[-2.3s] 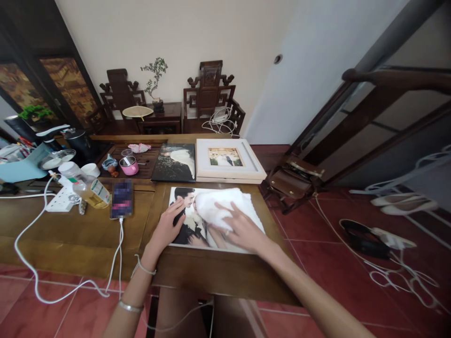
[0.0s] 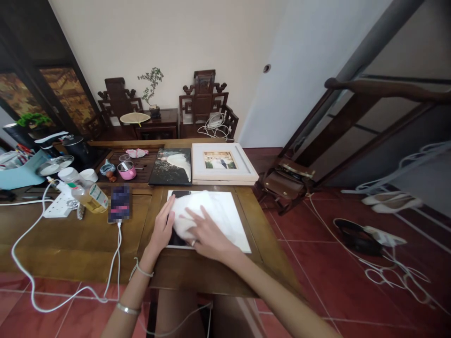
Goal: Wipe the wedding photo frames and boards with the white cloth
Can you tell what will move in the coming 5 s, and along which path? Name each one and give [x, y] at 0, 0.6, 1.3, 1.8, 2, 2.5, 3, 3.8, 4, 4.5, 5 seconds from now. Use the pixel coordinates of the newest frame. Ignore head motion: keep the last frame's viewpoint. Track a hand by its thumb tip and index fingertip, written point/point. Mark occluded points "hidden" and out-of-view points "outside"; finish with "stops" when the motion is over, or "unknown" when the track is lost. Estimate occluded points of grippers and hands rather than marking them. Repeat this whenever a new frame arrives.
white cloth: [202, 216] [234, 224] [202, 196] [240, 247] [232, 237] [224, 194] [238, 251] [231, 221] [240, 258] [221, 194] [232, 250]
left hand: [173, 212]/[176, 198] [184, 220]/[186, 206] stops
right hand: [192, 239]/[186, 238] [225, 240]/[226, 246] [190, 197]/[190, 204] [231, 268]/[232, 272] [226, 260]/[227, 263] [215, 196]/[216, 203] [231, 275]/[233, 281] [223, 234]/[228, 243] [232, 283]/[235, 293] [211, 198]/[217, 208] [225, 273]/[226, 282]

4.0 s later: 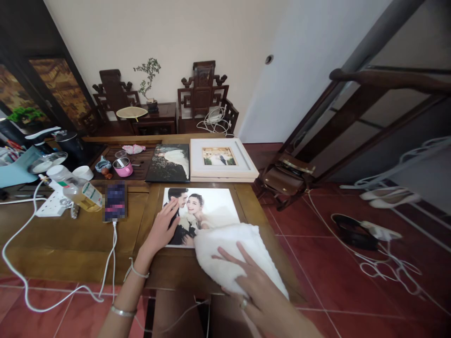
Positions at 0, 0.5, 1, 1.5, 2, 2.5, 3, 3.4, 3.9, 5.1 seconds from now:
white cloth: [237, 257] [219, 192] [229, 249] [214, 193] [223, 247] [207, 194] [216, 242] [208, 211] [212, 223] [220, 232]
right hand: [229, 283]/[232, 293] [209, 196]/[215, 206] [222, 272]/[223, 281] [200, 200]/[202, 205] [217, 272]/[213, 279] [193, 203]/[193, 206] [210, 267]/[205, 271] [196, 223]/[194, 225] [201, 242]/[195, 243] [211, 249]/[209, 253]

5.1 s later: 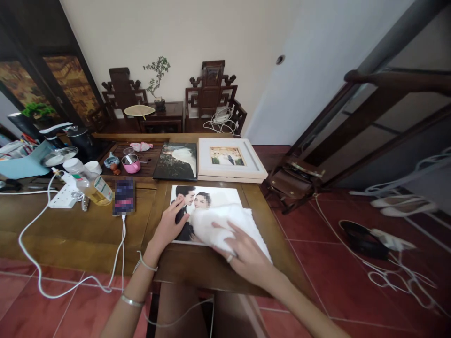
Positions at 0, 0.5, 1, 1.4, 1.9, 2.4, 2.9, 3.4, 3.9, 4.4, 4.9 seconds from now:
white cloth: [228, 230] [195, 187] [236, 196] [241, 249] [232, 190] [240, 253] [227, 190] [238, 254] [225, 190] [233, 255] [220, 198]
right hand: [218, 247]/[216, 250] [184, 191]/[187, 199] [229, 200]/[234, 210] [237, 275]/[243, 284] [224, 191]/[229, 201] [236, 282]/[243, 290] [220, 190]/[227, 201] [231, 279]/[237, 291] [214, 192]/[220, 203] [221, 277]/[224, 287] [215, 215]/[202, 209]

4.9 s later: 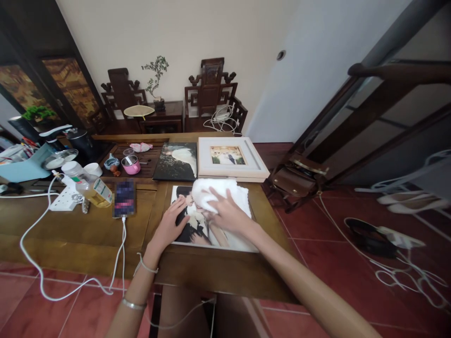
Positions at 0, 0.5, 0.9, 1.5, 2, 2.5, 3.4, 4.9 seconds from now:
white cloth: [221, 198] [236, 252] [224, 206] [228, 250] [213, 190] [213, 243] [202, 190] [231, 206]
left hand: [189, 217]/[191, 201] [189, 216]/[191, 201] [189, 216]/[191, 201] [186, 213]/[190, 199] [185, 212]/[188, 198] [181, 210]/[184, 195] [190, 217]/[196, 207] [189, 216]/[190, 202]
right hand: [216, 216]/[203, 210] [239, 283]/[222, 283] [221, 225]/[206, 221] [229, 283]/[210, 280] [206, 207]/[196, 203] [212, 276]/[197, 277] [200, 204]/[189, 201] [232, 226]/[217, 222]

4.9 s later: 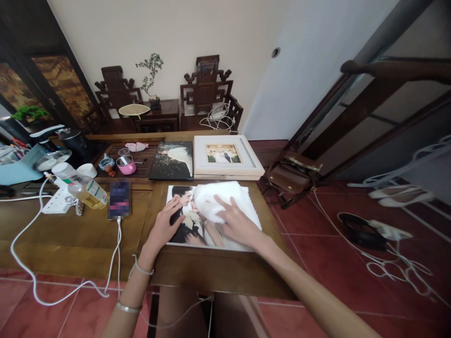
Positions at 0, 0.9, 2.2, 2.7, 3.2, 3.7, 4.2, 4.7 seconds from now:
white cloth: [226, 205] [226, 191] [217, 198] [219, 237] [211, 191] [223, 246] [195, 214] [228, 225]
left hand: [184, 216]/[186, 202] [185, 216]/[187, 203] [183, 214]/[185, 201] [180, 213]/[185, 200] [180, 212]/[185, 200] [180, 212]/[185, 200] [161, 204]/[167, 191] [182, 212]/[187, 201]
right hand: [227, 224]/[213, 221] [228, 205]/[215, 204] [212, 218]/[201, 214] [225, 268]/[205, 265] [205, 206]/[195, 203] [235, 282]/[213, 281] [194, 238]/[179, 234] [231, 253]/[212, 246]

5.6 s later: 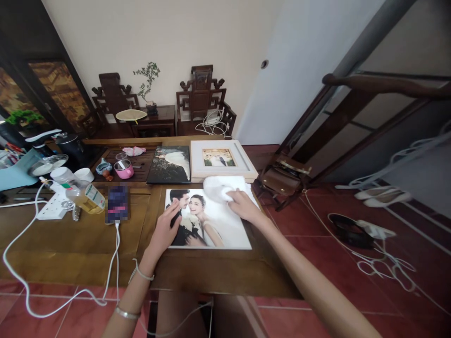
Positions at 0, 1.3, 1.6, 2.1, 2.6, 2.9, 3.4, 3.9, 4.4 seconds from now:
white cloth: [228, 192] [233, 219] [238, 258] [218, 191] [237, 260] [224, 224] [223, 226] [218, 220] [211, 197]
right hand: [231, 204]/[220, 203] [240, 245]/[223, 241] [257, 300]/[234, 301] [222, 204]/[210, 204] [248, 301]/[228, 302] [227, 249]/[210, 246] [220, 250]/[207, 248] [219, 242]/[204, 237] [206, 213]/[197, 210]

